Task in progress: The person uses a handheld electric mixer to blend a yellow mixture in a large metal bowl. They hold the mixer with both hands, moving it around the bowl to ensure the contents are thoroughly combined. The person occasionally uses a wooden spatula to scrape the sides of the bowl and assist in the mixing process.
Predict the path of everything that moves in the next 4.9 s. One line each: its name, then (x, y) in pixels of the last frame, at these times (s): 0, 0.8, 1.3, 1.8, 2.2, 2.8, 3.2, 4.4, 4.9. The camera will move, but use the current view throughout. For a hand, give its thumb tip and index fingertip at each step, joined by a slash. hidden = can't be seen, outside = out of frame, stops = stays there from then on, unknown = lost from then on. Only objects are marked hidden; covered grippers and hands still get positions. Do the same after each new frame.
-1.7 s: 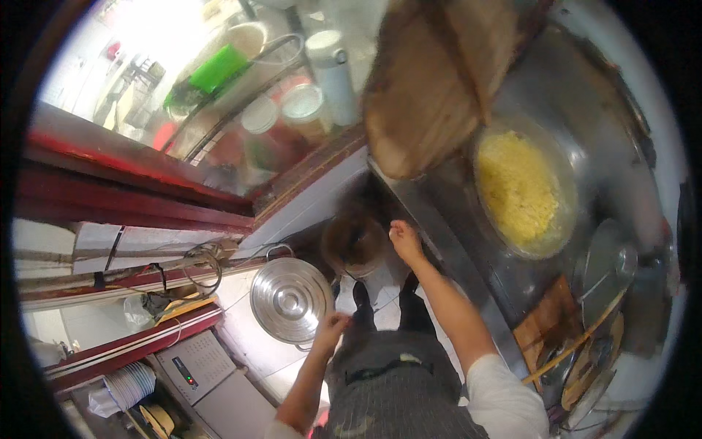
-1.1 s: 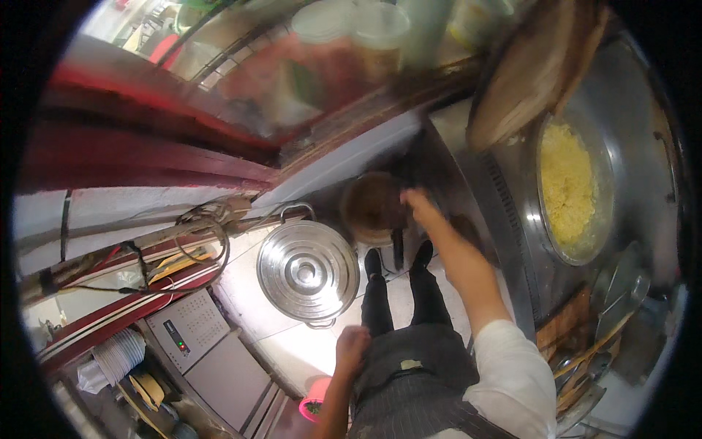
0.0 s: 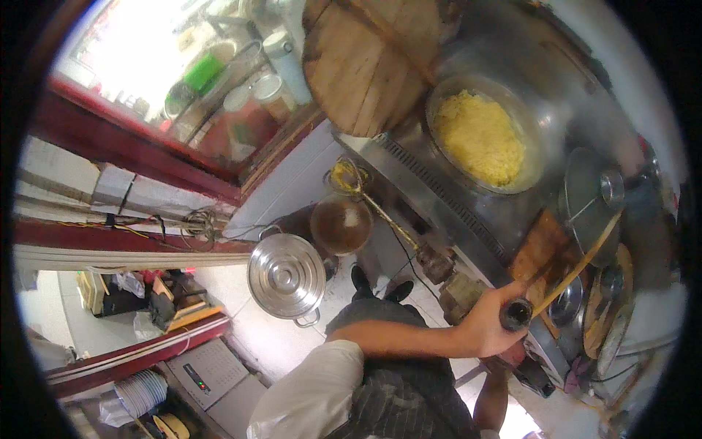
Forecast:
red and black electric mixer: (483, 313) (584, 331) (588, 120) (528, 109) (531, 111) (530, 111) (527, 108) (527, 102) (527, 85)
left hand: (527, 320)/(519, 307) (644, 294)/(644, 266) (554, 40)/(543, 41) (493, 65)/(490, 68) (490, 66)/(489, 68) (496, 68)/(493, 70) (494, 60)/(492, 63) (494, 65)/(499, 68) (486, 65)/(487, 64)
right hand: (500, 323)/(495, 322) (538, 334)/(541, 326) (573, 204)/(573, 206) (533, 158)/(538, 158) (538, 157)/(542, 157) (534, 154)/(537, 155) (528, 149)/(534, 149) (544, 144)/(544, 147) (551, 130)/(552, 133)

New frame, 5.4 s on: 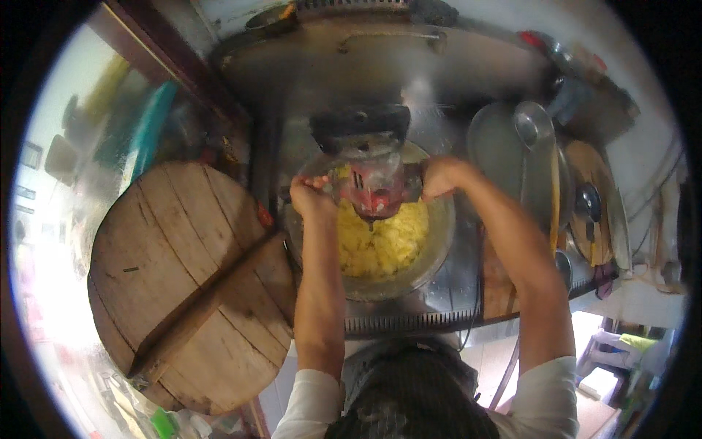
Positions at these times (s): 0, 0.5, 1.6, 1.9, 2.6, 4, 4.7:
red and black electric mixer: (371, 176) (392, 197) (348, 218) (331, 185) (353, 142) (440, 226) (415, 243)
left hand: (301, 177)/(304, 180) (310, 178)/(309, 183) (283, 213)/(286, 225) (278, 200)/(281, 206) (295, 159)/(299, 163) (396, 169)/(392, 175) (350, 195)/(341, 194)
right hand: (432, 200)/(440, 194) (431, 223)/(438, 212) (413, 211)/(411, 208) (388, 172)/(388, 171) (415, 151)/(416, 147) (442, 255)/(452, 233) (430, 253)/(440, 246)

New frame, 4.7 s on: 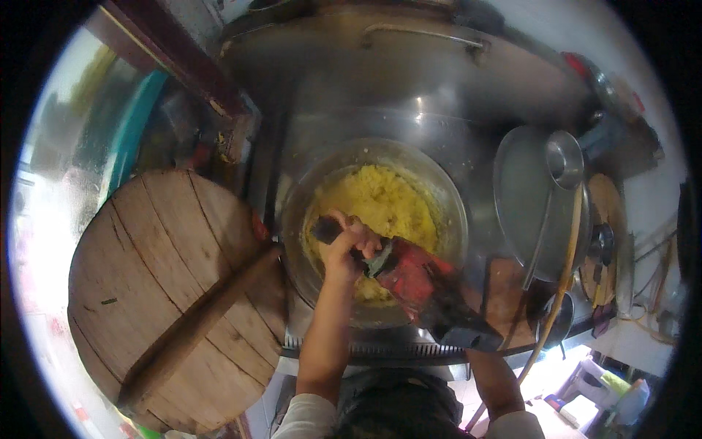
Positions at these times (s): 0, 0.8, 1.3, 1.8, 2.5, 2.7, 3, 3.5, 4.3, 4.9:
red and black electric mixer: (422, 283) (378, 274) (352, 233) (368, 163) (413, 186) (425, 213) (415, 244) (404, 283) (359, 232) (390, 203)
left hand: (356, 230)/(345, 226) (297, 229)/(292, 235) (278, 201)/(280, 211) (302, 165)/(305, 170) (328, 167)/(331, 174) (342, 172)/(340, 177) (329, 197)/(323, 201) (321, 220)/(313, 222) (290, 205)/(298, 203) (334, 191)/(334, 196)
right hand: (435, 288)/(446, 281) (428, 273)/(433, 261) (426, 230)/(425, 228) (452, 186)/(449, 178) (461, 230)/(468, 215) (453, 250)/(463, 232) (438, 283)/(458, 269) (429, 284)/(436, 280) (429, 228)/(431, 224) (469, 237)/(469, 221)

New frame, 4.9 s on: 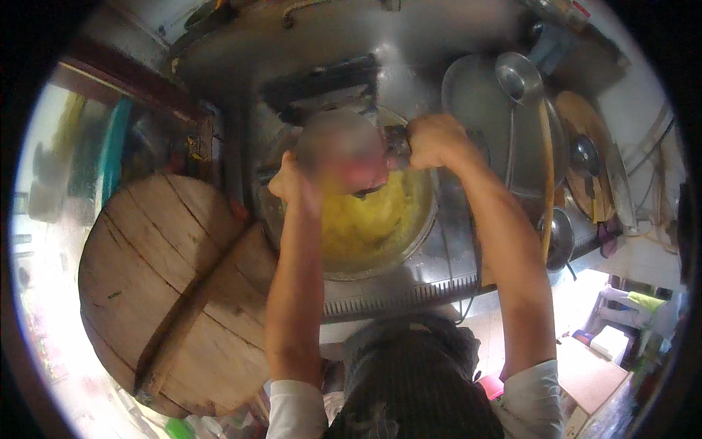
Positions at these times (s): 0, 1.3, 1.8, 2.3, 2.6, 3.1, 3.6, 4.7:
red and black electric mixer: (340, 148) (323, 245) (326, 218) (354, 185) (348, 205) (340, 211) (350, 196) (339, 201)
left hand: (290, 154)/(293, 159) (281, 169)/(272, 164) (300, 155)/(296, 152) (315, 136)/(320, 138) (303, 138)/(299, 136) (308, 131)/(306, 132) (323, 142)/(321, 144) (325, 129)/(326, 131)
right hand: (422, 159)/(420, 146) (362, 277)/(355, 257) (368, 266)/(371, 251) (391, 266)/(399, 268) (379, 265)/(383, 265) (372, 249)/(372, 230) (389, 280)/(399, 284) (377, 264)/(382, 260)

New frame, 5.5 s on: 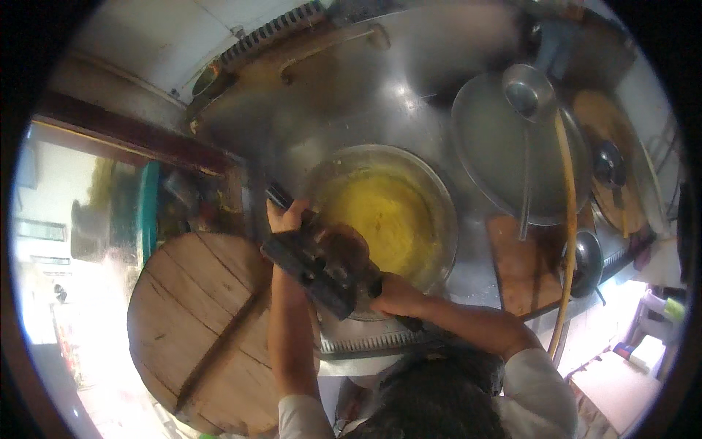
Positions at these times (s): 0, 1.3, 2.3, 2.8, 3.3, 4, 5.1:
red and black electric mixer: (331, 261) (345, 260) (367, 284) (354, 268) (367, 290) (358, 267) (363, 262)
left hand: (304, 198)/(294, 190) (315, 193)/(307, 185) (339, 214)/(333, 205) (334, 189)/(329, 182) (354, 217)/(348, 213) (336, 190)/(333, 183) (331, 191)/(324, 181)
right hand: (377, 306)/(379, 297) (372, 310)/(375, 306) (381, 333)/(383, 333) (379, 307)/(386, 301) (395, 346)/(394, 340) (387, 309)/(388, 293) (381, 303)/(384, 300)

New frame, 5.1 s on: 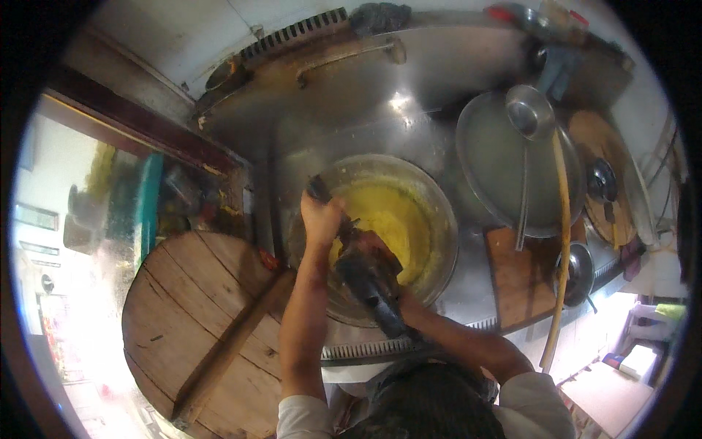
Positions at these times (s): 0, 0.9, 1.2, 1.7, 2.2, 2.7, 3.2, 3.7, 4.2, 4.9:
red and black electric mixer: (367, 269) (378, 261) (372, 267) (362, 239) (398, 229) (352, 247) (376, 239) (376, 255) (374, 247) (359, 253)
left hand: (340, 198)/(333, 188) (348, 198)/(346, 198) (340, 196)/(334, 190) (338, 186)/(335, 187) (360, 184)/(358, 182) (320, 180)/(317, 177) (354, 188)/(358, 182) (341, 197)/(331, 184) (364, 181)/(361, 180) (327, 193)/(320, 182)
right hand: (382, 310)/(385, 308) (396, 332)/(396, 332) (389, 311)/(392, 307) (402, 301)/(408, 302) (432, 298)/(432, 297) (386, 297)/(388, 295) (411, 312)/(413, 310) (398, 310)/(402, 309) (400, 315)/(403, 314) (386, 310)/(392, 311)

